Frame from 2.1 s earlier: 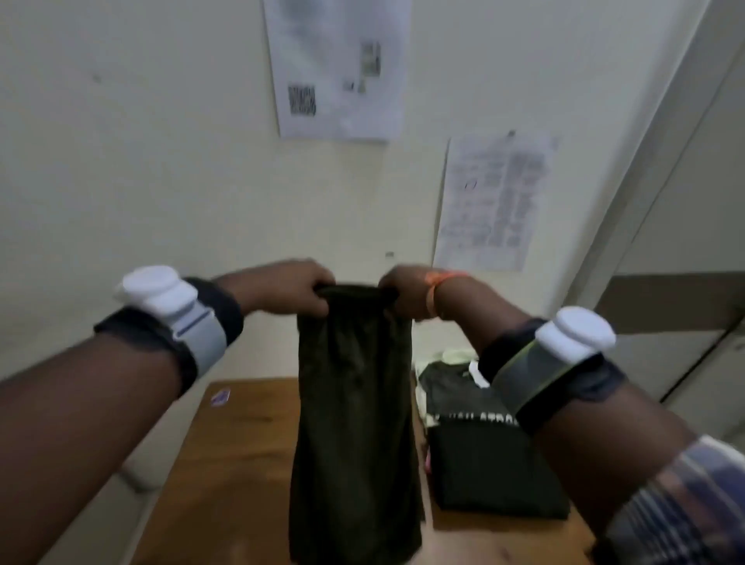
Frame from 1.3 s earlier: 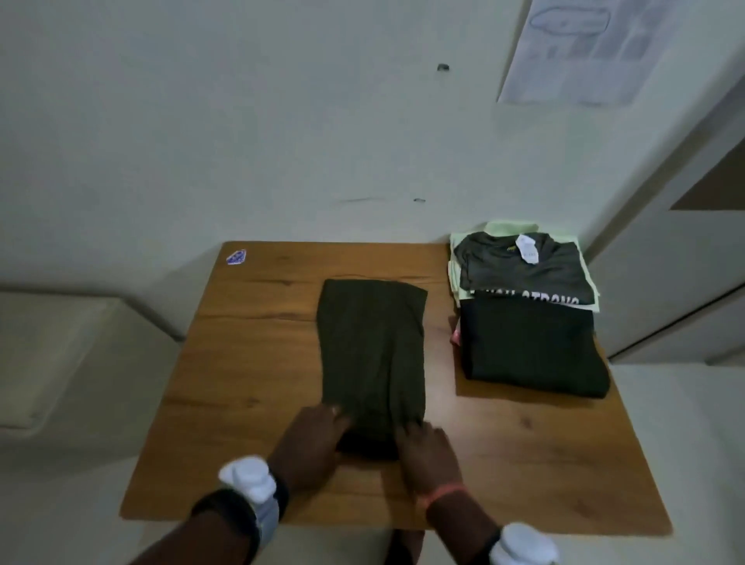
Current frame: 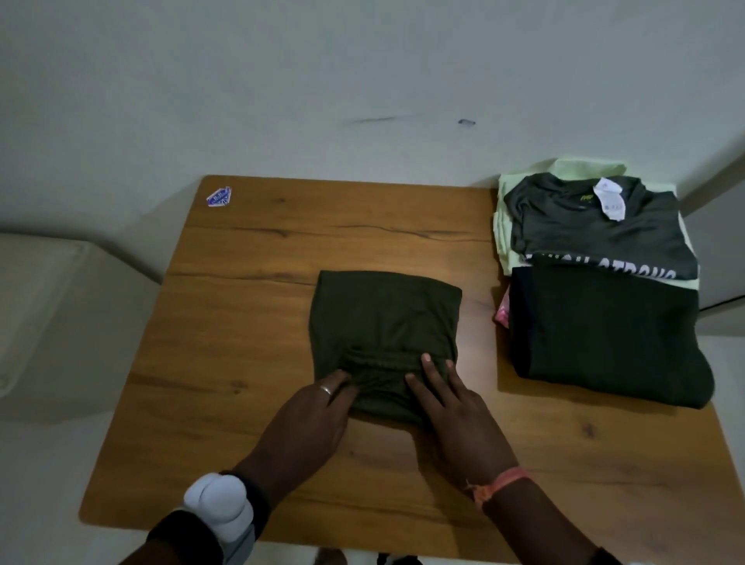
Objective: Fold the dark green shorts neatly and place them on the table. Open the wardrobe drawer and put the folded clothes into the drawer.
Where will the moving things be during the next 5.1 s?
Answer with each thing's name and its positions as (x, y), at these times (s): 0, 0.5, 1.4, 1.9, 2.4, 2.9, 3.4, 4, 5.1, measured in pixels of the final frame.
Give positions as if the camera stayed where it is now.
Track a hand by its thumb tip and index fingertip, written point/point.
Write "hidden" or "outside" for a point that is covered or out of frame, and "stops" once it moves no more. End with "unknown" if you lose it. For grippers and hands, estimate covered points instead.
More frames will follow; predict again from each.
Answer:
dark green shorts: (385, 338) (395, 299) (390, 298) (402, 293) (457, 287) (607, 306) (637, 326) stops
left hand: (339, 407)/(351, 385) (354, 251)/(342, 235) (381, 301)/(377, 272) (387, 291)/(358, 265) (437, 262)/(421, 262) (571, 310)/(591, 251) outside unknown
right hand: (423, 446)/(411, 377) (423, 255)/(434, 249) (405, 309)/(418, 276) (412, 298)/(459, 267) (488, 281)/(501, 287) (647, 300)/(678, 290) outside unknown

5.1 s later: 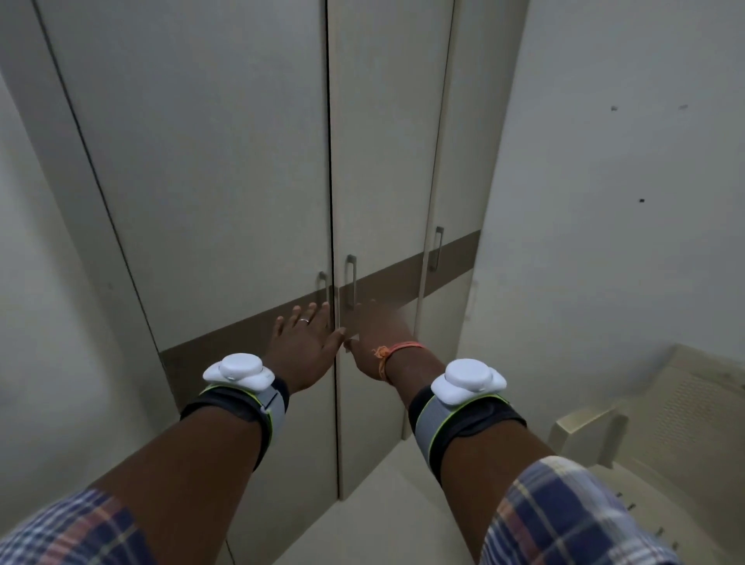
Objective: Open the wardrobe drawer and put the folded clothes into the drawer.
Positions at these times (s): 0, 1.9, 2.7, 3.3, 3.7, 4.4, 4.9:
wide white wardrobe door with brown stripe: (227, 280) (226, 282) (217, 322) (207, 367) stops
white wardrobe door with brown stripe: (382, 245) (458, 198) (484, 217) (502, 230) stops
white drawer with keyhole: hidden (395, 293) (395, 293) (395, 293) (395, 293) (287, 311) (284, 316)
left hand: (339, 326)/(324, 301) (356, 354)/(360, 365) unknown
right hand: (348, 336)/(362, 301) (466, 273)/(452, 280) unknown

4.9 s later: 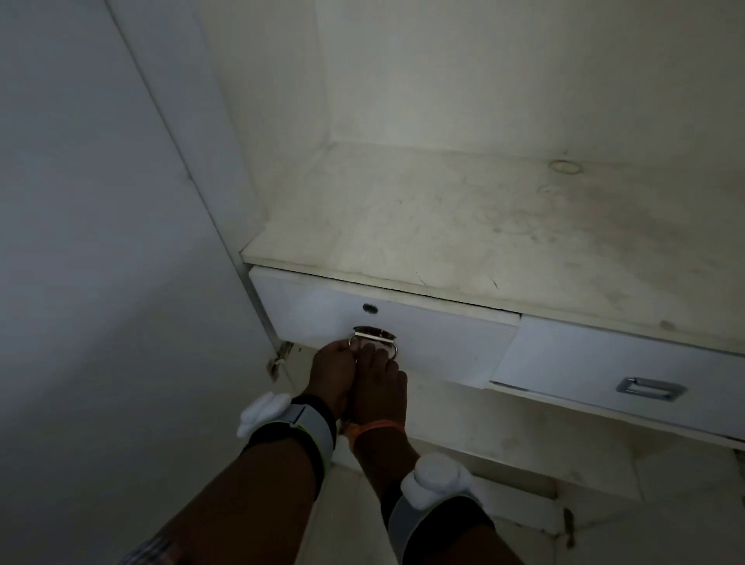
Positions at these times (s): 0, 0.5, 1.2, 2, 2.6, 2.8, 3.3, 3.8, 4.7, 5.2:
dark green shorts: (19, 458) (19, 458) (19, 458) (19, 458) (19, 458) (19, 458) (19, 458) (72, 447) outside outside
stack of dark folded clothes: (2, 525) (2, 525) (2, 525) (2, 525) (2, 525) (2, 525) (2, 525) (60, 508) outside outside
white drawer with keyhole: (375, 330) (306, 481) outside outside outside stops
left hand: (356, 350)/(366, 349) (314, 463)/(326, 467) outside outside outside outside outside (34, 422)/(57, 426) outside unknown
right hand: (350, 387)/(362, 370) (299, 558)/(315, 511) outside unknown

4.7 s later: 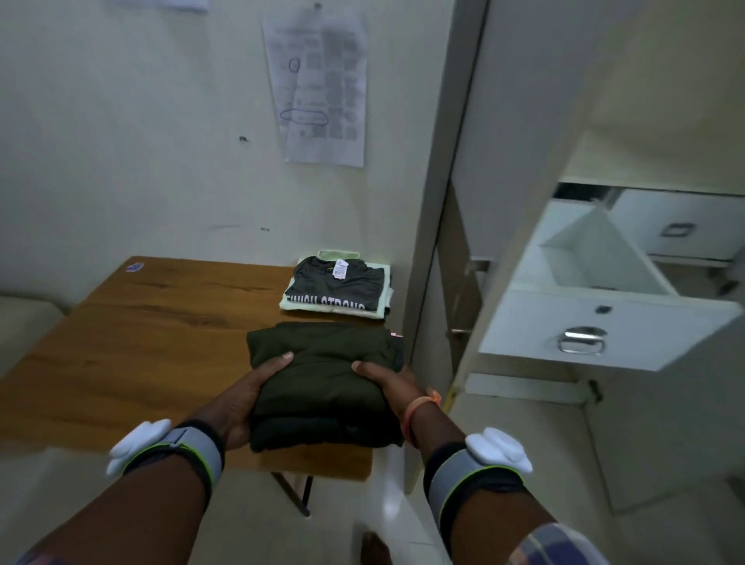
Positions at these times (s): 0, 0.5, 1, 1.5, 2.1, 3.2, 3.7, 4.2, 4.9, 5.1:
dark green shorts: (320, 373) (586, 450) outside (683, 199) (594, 188) (624, 186) (635, 132) (635, 132) (635, 132) hidden
stack of dark folded clothes: (326, 431) (569, 530) outside (648, 255) (570, 240) (577, 246) (579, 167) stops
white drawer with keyhole: (600, 303) (600, 303) (600, 303) (600, 303) (600, 303) (600, 303) (600, 303) (593, 233) (575, 213) (565, 213)
left hand: (294, 354)/(310, 367) (512, 402)/(500, 404) outside (595, 197)/(586, 215) (535, 199)/(501, 224) (517, 224)/(483, 234) unknown
right hand: (352, 369)/(364, 360) (585, 419)/(575, 403) outside (653, 204)/(643, 225) (569, 213)/(572, 229) (568, 236)/(575, 243) unknown

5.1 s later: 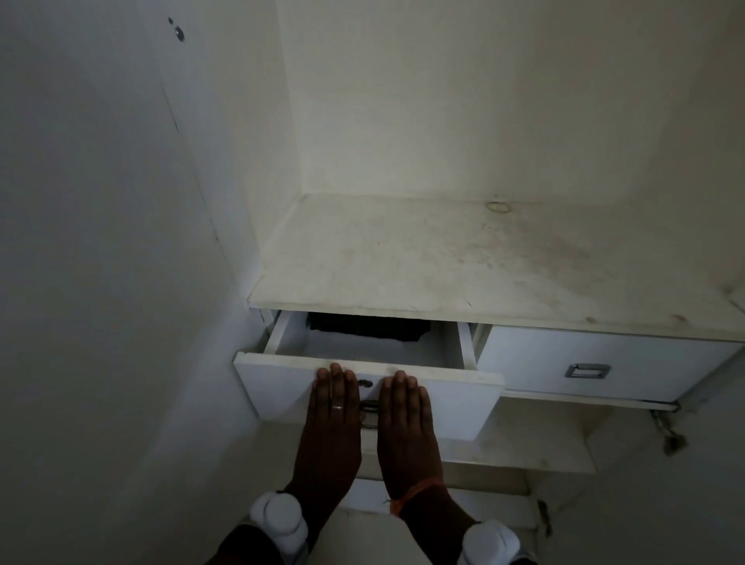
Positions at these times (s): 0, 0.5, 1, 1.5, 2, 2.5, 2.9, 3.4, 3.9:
white drawer with keyhole: (368, 394) (372, 356) (372, 348) (379, 354) stops
white drawer with rectangular handle: (594, 367) (594, 367) (594, 367) (594, 367) (589, 365) (591, 371) (616, 406) (674, 523) outside
left hand: (348, 412)/(336, 375) (371, 427)/(357, 369) (375, 404)/(356, 355) (523, 428)/(523, 405) (578, 423)/(594, 374) (579, 430)/(585, 391) (602, 495)/(610, 444) outside outside
right hand: (401, 413)/(402, 375) (389, 439)/(386, 366) (370, 412)/(387, 351) (547, 420)/(574, 383) (587, 431)/(591, 377) (588, 438)/(590, 392) (609, 496)/(614, 445) outside outside

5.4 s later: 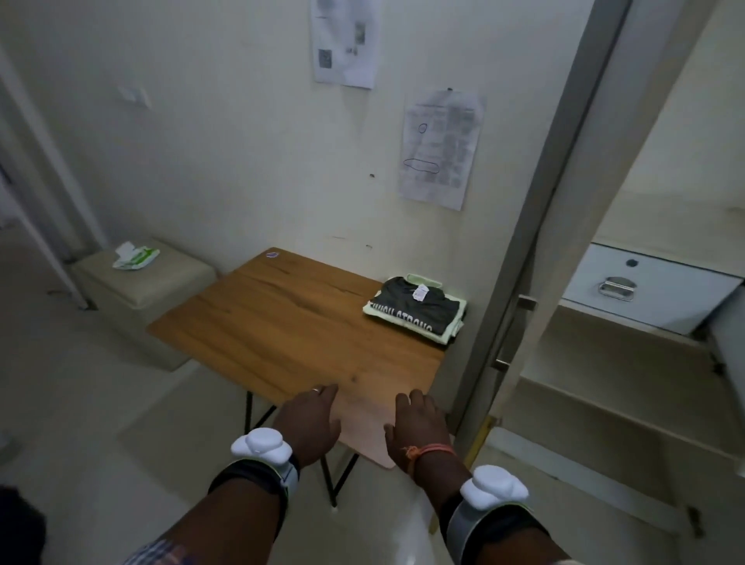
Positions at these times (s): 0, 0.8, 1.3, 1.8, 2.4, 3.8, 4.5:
stack of folded gray and light green shirts: (417, 308) (417, 308) (413, 307) (396, 318) (373, 310) outside outside
left hand: (339, 416)/(334, 380) (391, 297)/(377, 295) (400, 297)/(371, 295) (377, 319)/(372, 324) (347, 312)/(338, 307) outside outside
right hand: (385, 421)/(398, 399) (413, 312)/(435, 313) (416, 311)/(449, 330) (413, 324)/(426, 327) (398, 324)/(418, 321) outside outside

